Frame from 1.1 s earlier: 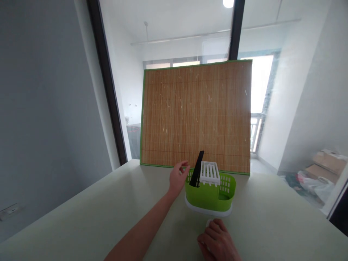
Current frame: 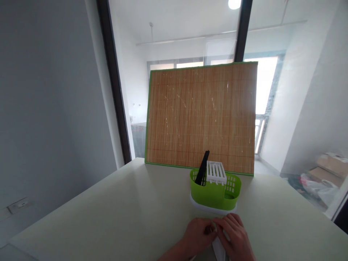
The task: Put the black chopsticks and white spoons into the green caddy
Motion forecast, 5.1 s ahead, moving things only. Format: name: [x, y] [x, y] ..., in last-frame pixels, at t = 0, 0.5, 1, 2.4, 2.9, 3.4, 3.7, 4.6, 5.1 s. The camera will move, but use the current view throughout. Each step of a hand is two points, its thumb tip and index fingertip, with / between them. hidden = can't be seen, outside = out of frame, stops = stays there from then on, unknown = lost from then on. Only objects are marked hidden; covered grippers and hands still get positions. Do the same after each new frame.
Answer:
white spoon: [215, 236] [209, 223] [211, 222] [197, 173] stops
white spoon: hidden [202, 248] [202, 248] [202, 248] [202, 248] [217, 231] [214, 245] [211, 219] [200, 214]
left hand: [215, 233]/[215, 236] [200, 207]/[201, 208] [202, 210]/[204, 207] [195, 177]/[195, 173] [217, 223]/[220, 218] [226, 235]/[223, 223] [222, 238]/[221, 231] [208, 218]/[209, 216] [199, 204]/[200, 202]
right hand: [218, 228]/[213, 222] [212, 234]/[210, 231] [212, 236]/[212, 237] [213, 234]/[209, 228] [225, 220]/[222, 215] [230, 215]/[227, 211] [228, 217]/[225, 212] [210, 238]/[209, 236] [210, 237]/[209, 236]

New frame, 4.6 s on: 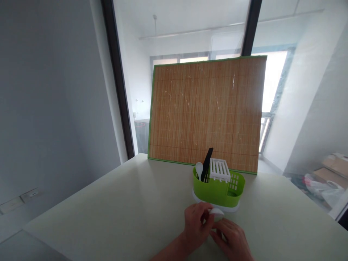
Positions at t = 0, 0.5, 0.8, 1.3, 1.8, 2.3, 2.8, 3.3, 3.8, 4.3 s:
white spoon: [214, 215] [203, 210] [192, 163] [199, 170] stops
white spoon: hidden hidden hidden hidden hidden [235, 239] [236, 247] [213, 218] [216, 219] [214, 216]
left hand: [211, 214]/[212, 212] [202, 201]/[203, 198] [186, 158]/[184, 157] [195, 165]/[195, 166] [200, 181]/[200, 176] [235, 250]/[228, 241] [233, 239]/[233, 236] [211, 200]/[211, 200] [215, 212]/[216, 209] [210, 204]/[212, 202]
right hand: [212, 233]/[211, 231] [212, 233]/[211, 231] [215, 229]/[213, 227] [216, 228]/[213, 227] [220, 222]/[217, 222] [231, 210]/[229, 211] [231, 211]/[228, 211] [221, 222]/[219, 218] [216, 235]/[211, 231] [213, 230]/[214, 234]

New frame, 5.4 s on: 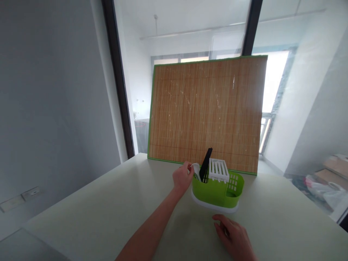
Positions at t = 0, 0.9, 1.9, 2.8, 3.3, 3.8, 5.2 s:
green caddy: [217, 190] [217, 190] [217, 190] [276, 189] stops
left hand: [192, 167]/[191, 167] [197, 215]/[194, 219] stops
right hand: [217, 225]/[213, 220] [217, 226]/[213, 226] [227, 198]/[231, 200] [294, 201]/[295, 203] [282, 216]/[282, 208] [243, 225]/[247, 232] [267, 193]/[270, 183]

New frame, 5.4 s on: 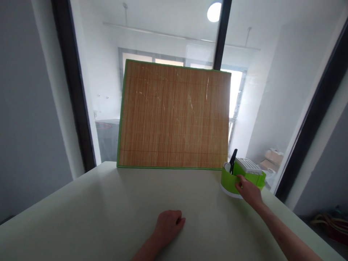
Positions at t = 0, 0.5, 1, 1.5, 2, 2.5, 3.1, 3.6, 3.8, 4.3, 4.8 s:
green caddy: [243, 181] [227, 190] [197, 196] [197, 201] stops
white spoon: [227, 167] [227, 167] [227, 167] [227, 167] [227, 167] [176, 179] [155, 159] outside outside outside outside
white spoon: hidden hidden hidden hidden hidden hidden [165, 160] outside outside outside outside
white spoon: hidden hidden hidden hidden hidden hidden [161, 160] outside outside outside outside
left hand: [183, 218]/[179, 225] [182, 214]/[178, 221] [173, 201]/[170, 210] [169, 196]/[168, 194] [177, 172]/[171, 168] [181, 179]/[178, 175] [155, 144]/[149, 143] [91, 223]/[95, 215] [92, 227]/[94, 220] [117, 205]/[109, 204] [184, 172]/[181, 165]
right hand: [237, 183]/[237, 177] [216, 192]/[215, 182] [179, 204]/[181, 187] [178, 228]/[173, 212] [179, 232]/[170, 226] [177, 230]/[173, 232] [179, 231]/[173, 234] stops

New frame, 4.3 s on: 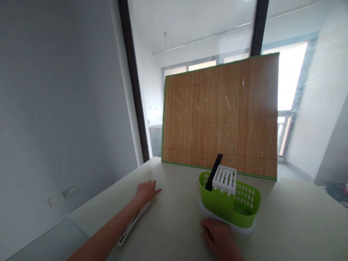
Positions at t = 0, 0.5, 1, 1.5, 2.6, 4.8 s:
green caddy: [228, 203] [228, 203] [228, 203] [228, 203] [228, 203] [220, 194]
black chopsticks: [214, 173] [214, 173] [213, 172] [212, 171] [127, 206] [113, 211]
white spoon: [132, 224] [132, 215] stops
white spoon: [133, 225] [135, 216] stops
white spoon: [134, 225] [139, 216] stops
left hand: [161, 189]/[156, 186] [215, 171]/[213, 164] [217, 173]/[218, 168] [218, 169]/[214, 172] [138, 192]/[135, 196] [233, 213]/[235, 213]

